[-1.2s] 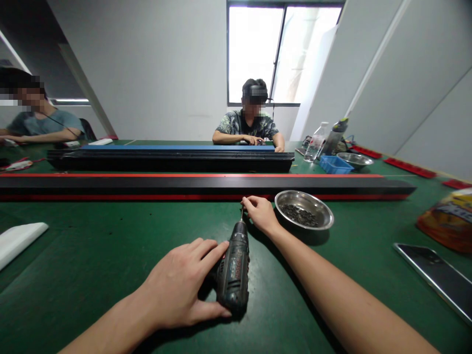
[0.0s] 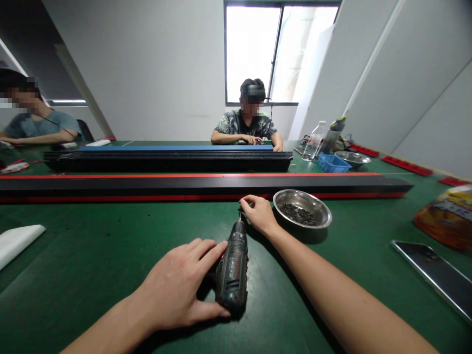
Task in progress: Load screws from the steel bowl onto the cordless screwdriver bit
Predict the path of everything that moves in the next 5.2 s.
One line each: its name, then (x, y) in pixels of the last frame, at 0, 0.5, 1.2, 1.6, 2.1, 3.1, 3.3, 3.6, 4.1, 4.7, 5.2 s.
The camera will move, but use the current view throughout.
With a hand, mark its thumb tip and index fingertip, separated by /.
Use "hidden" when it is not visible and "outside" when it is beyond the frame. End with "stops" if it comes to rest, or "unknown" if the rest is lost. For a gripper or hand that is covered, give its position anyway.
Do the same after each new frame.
black cordless screwdriver: (232, 270) (233, 270) (233, 270) (230, 249) (231, 249) (232, 265) stops
left hand: (226, 313)/(227, 247) (225, 311)/(227, 247) (225, 310)/(228, 246) (227, 278)/(224, 233) (230, 282)/(224, 232) (227, 303)/(225, 243) stops
right hand: (242, 201)/(238, 205) (241, 202)/(237, 205) (242, 202)/(238, 205) (241, 203)/(237, 206) (276, 184)/(284, 198) (297, 203)/(295, 203) (287, 199)/(285, 202) (279, 198)/(278, 199) (258, 189)/(259, 192) (242, 203)/(239, 205) (242, 203)/(238, 205)

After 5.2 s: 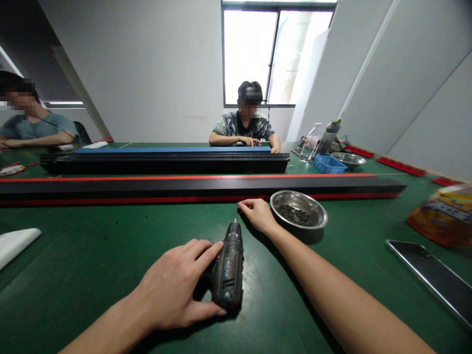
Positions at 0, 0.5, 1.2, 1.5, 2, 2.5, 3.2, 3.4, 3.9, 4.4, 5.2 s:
right hand: (239, 204)/(235, 206) (242, 207)/(235, 205) (242, 212)/(233, 205) (240, 215)/(231, 203) (239, 207)/(235, 199) (238, 204)/(235, 202) (240, 201)/(235, 204) stops

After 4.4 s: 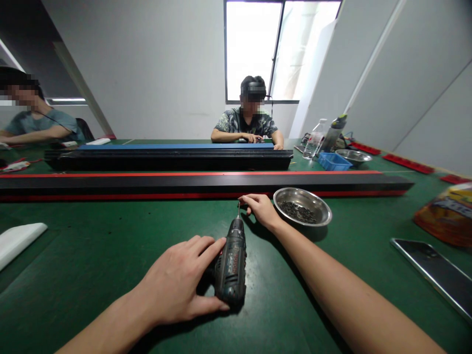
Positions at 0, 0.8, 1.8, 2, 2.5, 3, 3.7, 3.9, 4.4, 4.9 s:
black cordless screwdriver: (232, 265) (231, 265) (230, 248) (229, 247) (228, 255) (229, 260) (231, 264) stops
small dark screw: hidden hidden hidden hidden hidden hidden (247, 193) (242, 201) stops
left hand: (225, 304)/(226, 243) (225, 304)/(226, 243) (227, 278)/(223, 231) (227, 279)/(222, 230) (224, 284)/(222, 235) (225, 297)/(223, 240) (224, 304)/(226, 244) stops
right hand: (242, 197)/(238, 203) (242, 196)/(237, 201) (256, 184)/(262, 198) (275, 186)/(288, 200) (289, 204)/(296, 210) unknown

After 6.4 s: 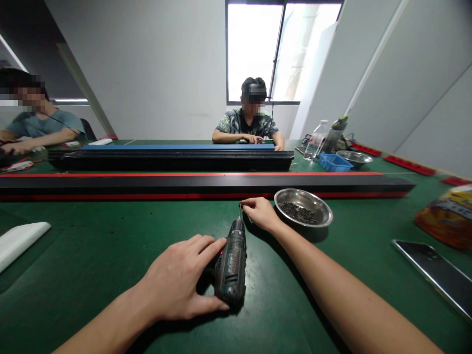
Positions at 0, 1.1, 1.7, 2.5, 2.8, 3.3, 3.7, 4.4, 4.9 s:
black cordless screwdriver: (231, 265) (229, 248) (229, 247) (229, 256) (230, 257) (232, 260) (231, 262) stops
left hand: (225, 304)/(227, 243) (227, 278)/(223, 231) (227, 279)/(223, 231) (224, 289)/(224, 237) (227, 293)/(225, 238) (227, 298)/(225, 239) (226, 300)/(226, 241) (227, 306)/(227, 242) (227, 305)/(228, 243)
right hand: (245, 208)/(238, 204) (243, 207)/(237, 203) (252, 201)/(264, 215) (286, 211)/(289, 212) (286, 210)/(288, 212) (289, 205)/(288, 206) (274, 188)/(274, 194) (244, 202)/(240, 205) (243, 201)/(239, 206)

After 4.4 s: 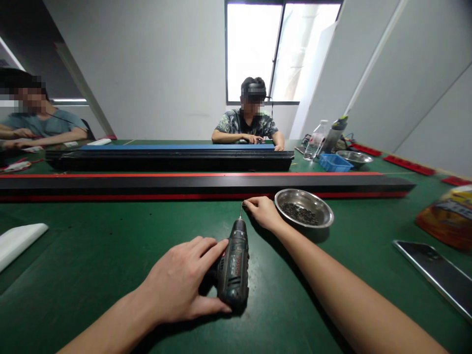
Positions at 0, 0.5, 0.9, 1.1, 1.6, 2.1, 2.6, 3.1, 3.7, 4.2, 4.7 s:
black cordless screwdriver: (234, 266) (233, 266) (234, 267) (233, 266) (233, 266) (233, 266) (232, 266) (233, 266) (234, 261) (233, 255) (231, 249)
left hand: (228, 308)/(228, 243) (228, 308)/(229, 244) (228, 308)/(229, 244) (228, 308)/(228, 243) (228, 307)/(229, 243) (227, 309)/(228, 244) (227, 308)/(227, 244) (228, 307)/(228, 243) (229, 298)/(228, 240) (230, 287)/(227, 237) (229, 279)/(224, 231)
right hand: (244, 202)/(241, 205) (243, 202)/(240, 206) (245, 203)/(238, 204) (246, 205)/(238, 204) (245, 206)/(238, 204) (246, 206)/(239, 204) (244, 207)/(239, 204) (245, 206)/(238, 201) (244, 206)/(237, 200) (241, 207)/(236, 198) (247, 197)/(254, 210)

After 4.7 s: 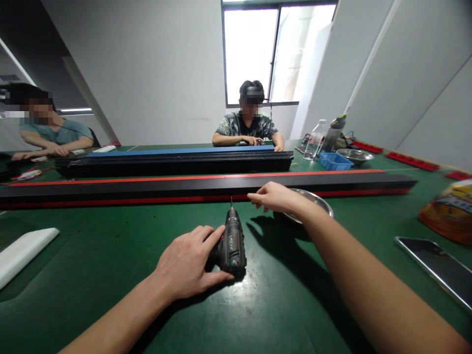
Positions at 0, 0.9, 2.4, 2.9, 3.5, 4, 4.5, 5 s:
black cordless screwdriver: (232, 245) (230, 254) (233, 262) stops
left hand: (231, 273)/(225, 229) (226, 282)/(225, 235) (227, 299)/(228, 241) stops
right hand: (247, 197)/(254, 208) (283, 205)/(283, 206) (244, 199)/(243, 202) (244, 202)/(240, 204) (245, 205)/(240, 203) stops

